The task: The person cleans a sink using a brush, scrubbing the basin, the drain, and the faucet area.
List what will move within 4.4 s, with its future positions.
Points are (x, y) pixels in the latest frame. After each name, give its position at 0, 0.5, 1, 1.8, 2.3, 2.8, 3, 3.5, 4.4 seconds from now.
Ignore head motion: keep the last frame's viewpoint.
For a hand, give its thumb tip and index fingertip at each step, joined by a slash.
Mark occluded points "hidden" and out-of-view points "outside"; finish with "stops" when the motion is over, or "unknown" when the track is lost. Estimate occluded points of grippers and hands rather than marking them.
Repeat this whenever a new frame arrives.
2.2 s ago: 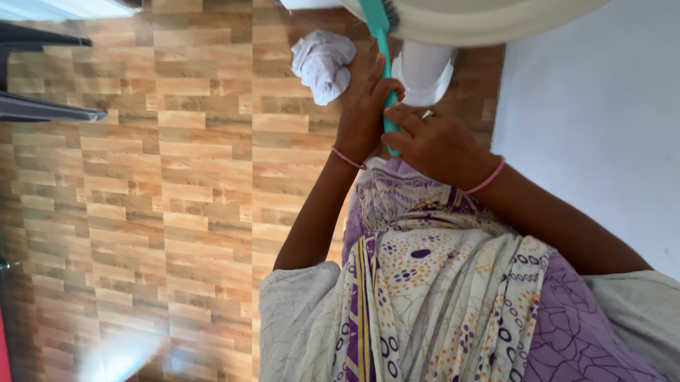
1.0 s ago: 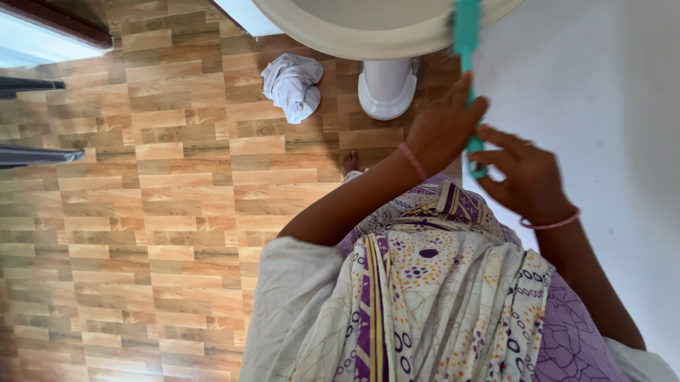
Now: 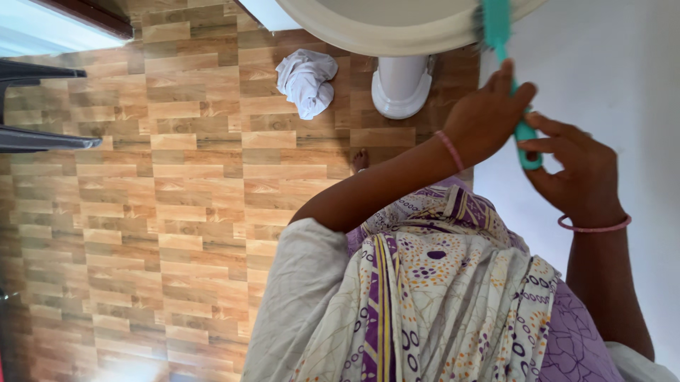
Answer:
teal scrub brush: (509, 74) (444, 100) (397, 105) (586, 151) (605, 59) outside outside outside (576, 110)
left hand: (519, 108)/(523, 87) (442, 133)/(450, 113) (401, 129)/(404, 110) (583, 177)/(594, 165) (587, 93)/(610, 70) outside outside outside (573, 134)/(575, 120)
right hand: (520, 150)/(529, 140) (453, 174)/(449, 163) (426, 170)/(428, 156) (573, 237)/(591, 220) (604, 138)/(620, 129) outside outside outside (601, 185)/(608, 167)

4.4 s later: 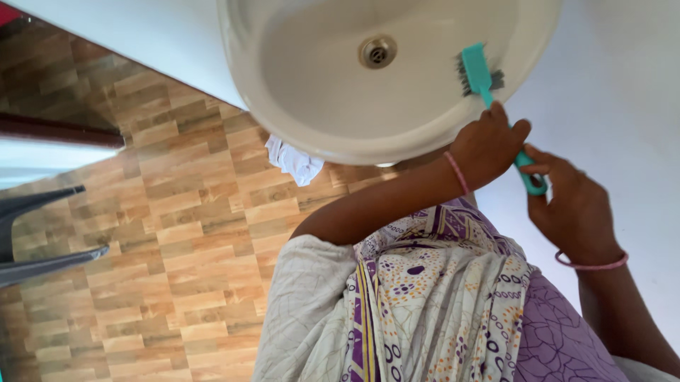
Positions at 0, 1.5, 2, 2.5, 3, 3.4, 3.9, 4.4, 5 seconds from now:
teal scrub brush: (500, 121) (331, 114) (253, 47) outside (268, 59) (363, 119) (397, 103) (404, 48) (421, 46)
left hand: (509, 140)/(506, 129) (350, 144)/(344, 129) (269, 63)/(255, 44) outside (288, 76)/(276, 60) (380, 150)/(374, 142) (409, 122)/(407, 99) (391, 87)/(392, 84) (392, 88)/(392, 86)
right hand: (535, 181)/(534, 164) (343, 176)/(345, 162) (332, 115)/(324, 100) (328, 120)/(325, 103) (330, 110)/(327, 91) (396, 131)/(379, 111) (408, 157)/(405, 142) (418, 66)/(417, 61) (430, 82)/(429, 66)

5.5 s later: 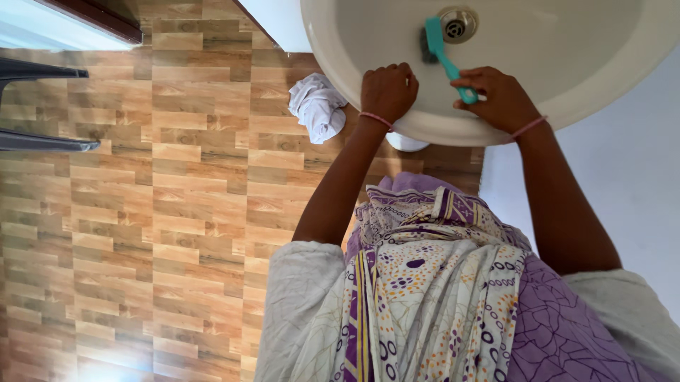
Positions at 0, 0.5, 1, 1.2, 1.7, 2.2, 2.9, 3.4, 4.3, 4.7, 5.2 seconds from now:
teal scrub brush: (447, 64) (438, 74) (457, 61) (512, 51) (428, 63) (416, 60) (395, 66) (447, 57) (438, 63) (421, 71) (485, 55)
left hand: (412, 76)/(405, 80) (401, 72)/(400, 72) (401, 81)/(396, 89) (403, 82)/(400, 88) (403, 80)/(400, 84) (390, 76)/(388, 77) stops
right hand: (454, 106)/(455, 83) (440, 119)/(439, 94) (458, 110)/(453, 88) (502, 91)/(493, 75) (434, 102)/(430, 86) (416, 97)/(420, 80) (408, 107)/(407, 88) (434, 107)/(439, 87) (438, 105)/(439, 85) (442, 103)/(426, 90) (484, 96)/(473, 80)

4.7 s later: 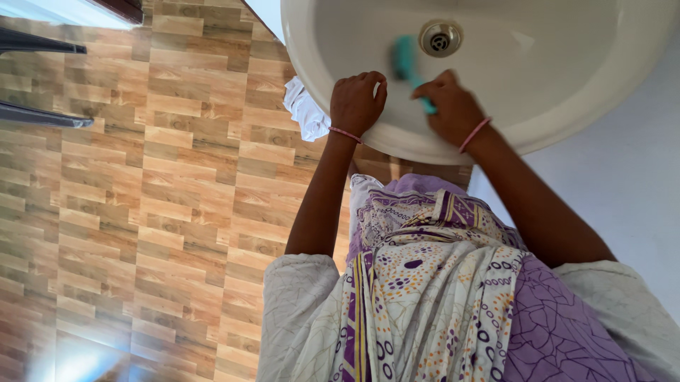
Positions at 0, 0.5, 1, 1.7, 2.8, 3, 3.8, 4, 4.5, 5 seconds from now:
teal scrub brush: (413, 79) (476, 67) (488, 56) (483, 87) (451, 95) (445, 101) (490, 83) (414, 105) (425, 70) (497, 57)
right hand: (432, 111)/(416, 97) (473, 107)/(463, 91) (487, 99)/(478, 80) (499, 120)/(479, 105) (478, 123)/(461, 107) (480, 124)/(459, 110) (507, 114)/(487, 98) (451, 133)/(431, 119) (435, 102)/(429, 84) (490, 92)/(486, 81)

